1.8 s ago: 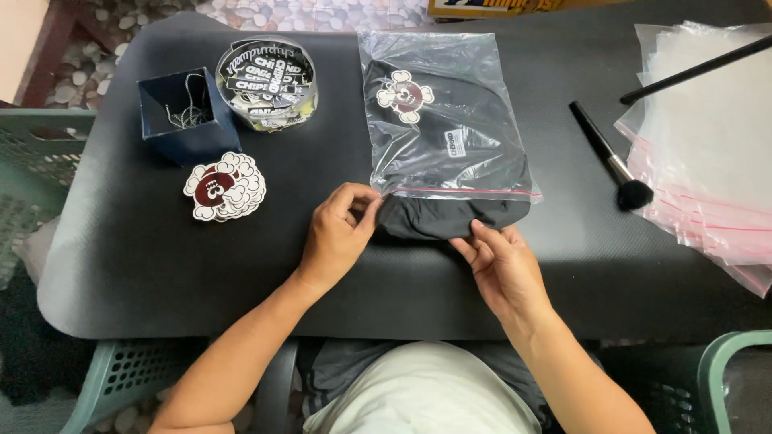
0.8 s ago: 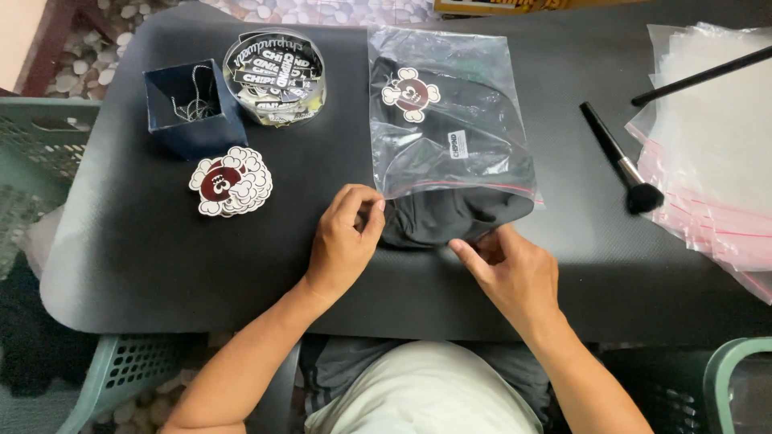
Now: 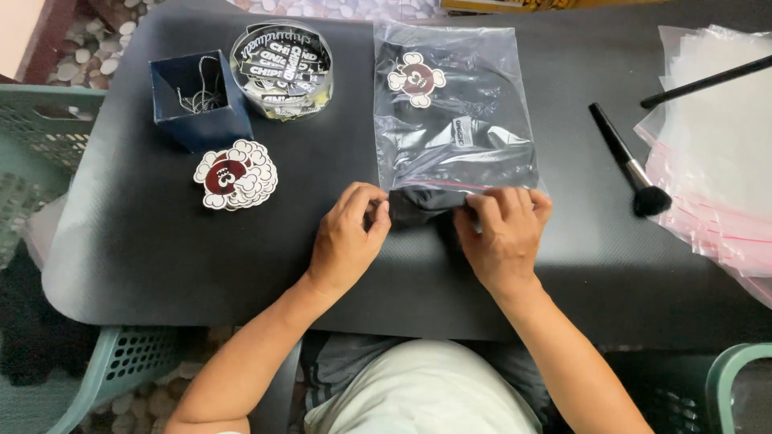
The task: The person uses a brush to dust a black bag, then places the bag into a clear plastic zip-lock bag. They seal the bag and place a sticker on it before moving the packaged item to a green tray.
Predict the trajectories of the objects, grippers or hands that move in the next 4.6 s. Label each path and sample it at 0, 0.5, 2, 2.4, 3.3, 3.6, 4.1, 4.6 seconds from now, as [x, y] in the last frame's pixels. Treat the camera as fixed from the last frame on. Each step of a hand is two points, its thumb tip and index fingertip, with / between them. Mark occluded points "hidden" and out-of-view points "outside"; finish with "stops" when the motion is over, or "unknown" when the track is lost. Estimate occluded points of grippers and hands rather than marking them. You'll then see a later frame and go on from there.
clear zip-lock bag: [454, 111] [448, 113] [448, 117] [451, 122] [453, 136] [448, 145] [450, 156] [487, 193]
black fabric bag with skull tag: [456, 135] [449, 132] [448, 111] [452, 115] [453, 132] [448, 145] [453, 152] [487, 193]
left hand: [384, 204]/[383, 203] [375, 194]/[376, 194] [397, 188]/[409, 187] [401, 193]/[412, 199] [403, 241]/[415, 235] [452, 283]/[457, 271] [436, 83]/[421, 70] [414, 143]/[391, 134]
right hand: [463, 203]/[471, 201] [445, 219]/[450, 214] [470, 200]/[467, 181] [484, 196]/[487, 190] [546, 213]/[555, 198] [562, 207]/[568, 190] [562, 211]/[562, 190] [610, 171]/[606, 157]

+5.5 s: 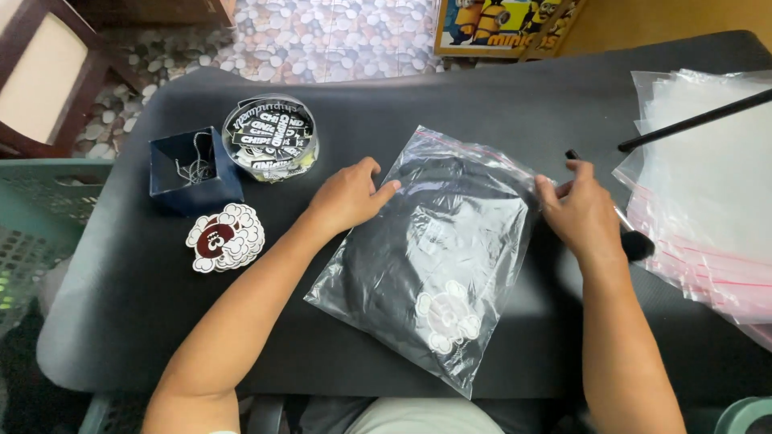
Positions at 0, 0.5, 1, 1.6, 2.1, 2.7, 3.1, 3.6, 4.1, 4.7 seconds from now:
clear zip-lock bag: [428, 251] [446, 259] [446, 261] [446, 265] [448, 262] stops
black fabric bag with skull tag: [432, 251] [443, 259] stops
left hand: [394, 186]/[375, 174] [402, 143]/[393, 129] [480, 148]/[473, 147] [470, 150]/[466, 154] [472, 148]/[467, 147] stops
right hand: [539, 180]/[571, 166] [506, 126]/[512, 123] [517, 126]/[514, 128] [510, 141]/[506, 135] [512, 150]/[508, 129] [510, 156]/[510, 161] [515, 153]/[511, 153] [513, 153]/[509, 155] [511, 148]/[507, 151] [502, 149]/[499, 153]

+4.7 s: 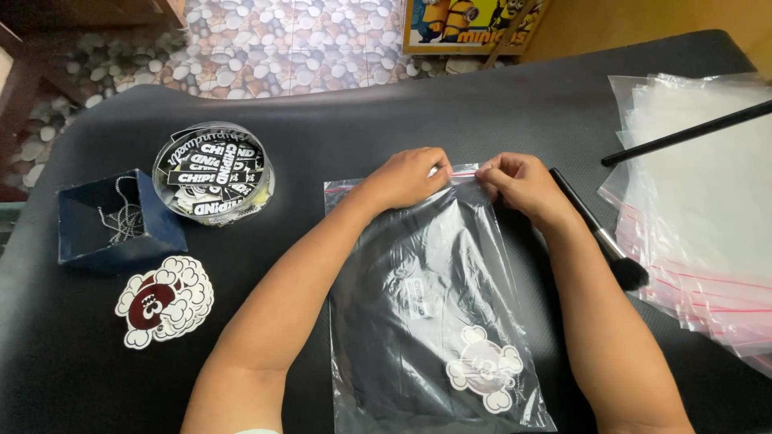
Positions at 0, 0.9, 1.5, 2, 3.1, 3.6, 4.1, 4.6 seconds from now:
black CHIPIND logo sticker: hidden hidden hidden hidden [210, 162] [372, 115] [418, 138] [402, 195]
left hand: [449, 172]/[445, 177] [450, 174]/[443, 177] [375, 180]/[366, 186] [377, 184]/[374, 181] [364, 178]/[353, 179] [376, 175]/[365, 172] stops
right hand: [480, 173]/[477, 176] [476, 177]/[472, 178] [477, 174]/[475, 179] [414, 156]/[414, 152] [220, 168]/[216, 166] [377, 99]/[380, 83] [429, 128]/[437, 116] [412, 174]/[406, 166]

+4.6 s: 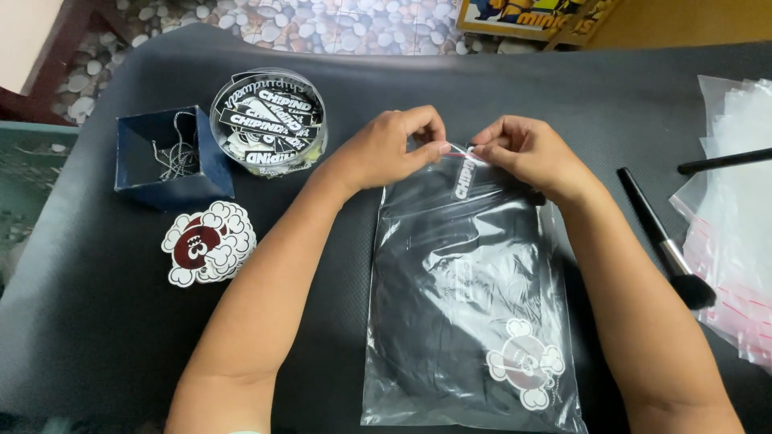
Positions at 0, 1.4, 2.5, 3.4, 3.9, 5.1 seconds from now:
black CHIPIND logo sticker: [466, 176] [469, 222] stops
left hand: [446, 150]/[439, 148] [427, 158]/[422, 151] [521, 153]/[513, 156] stops
right hand: [481, 156]/[475, 146] [551, 162]/[545, 147] [550, 161]/[540, 147] [547, 156]/[544, 165] [541, 157]/[535, 161] [531, 156]/[528, 157]

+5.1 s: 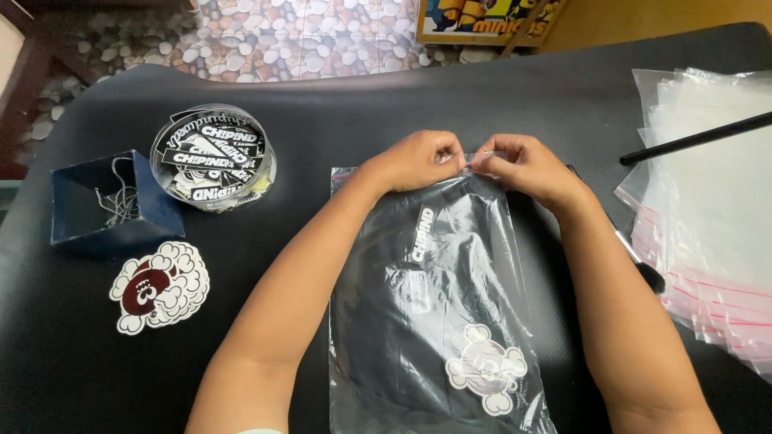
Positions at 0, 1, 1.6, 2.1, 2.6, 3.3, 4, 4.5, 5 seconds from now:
black CHIPIND logo sticker: [422, 235] [419, 233] [419, 232] [420, 232] [421, 232] [424, 231] [427, 231] [431, 232] [438, 230]
left hand: [464, 165]/[459, 164] [460, 162]/[455, 162] [457, 160]/[446, 164] [454, 163]/[448, 163] [455, 164]/[450, 163] [447, 161]/[439, 161] [451, 161]/[446, 163] [456, 162]/[451, 162] [382, 157]/[374, 167]
right hand: [474, 164]/[472, 165] [486, 158]/[482, 164] [490, 158]/[484, 162] [477, 157]/[476, 151] [472, 164]/[471, 164] [473, 164]/[472, 164] [471, 165]/[472, 163] [466, 166]/[471, 166] [474, 166]/[473, 169]

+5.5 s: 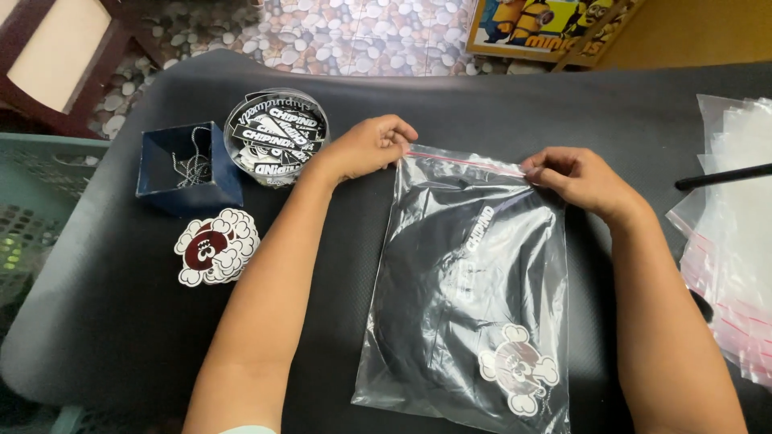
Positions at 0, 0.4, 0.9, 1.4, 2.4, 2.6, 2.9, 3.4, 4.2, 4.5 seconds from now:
left hand: [399, 151]/[412, 138] [405, 148]/[411, 134] [403, 149]/[410, 132] [401, 149]/[410, 136] [409, 150]/[403, 157] stops
right hand: [528, 175]/[522, 175] [531, 172]/[524, 169] [508, 147]/[513, 133] [424, 159]/[419, 140] [423, 159]/[418, 143] [422, 159]/[417, 143] [422, 157]/[420, 137] [422, 160]/[422, 137] [430, 164]/[421, 134] [433, 163]/[422, 129]

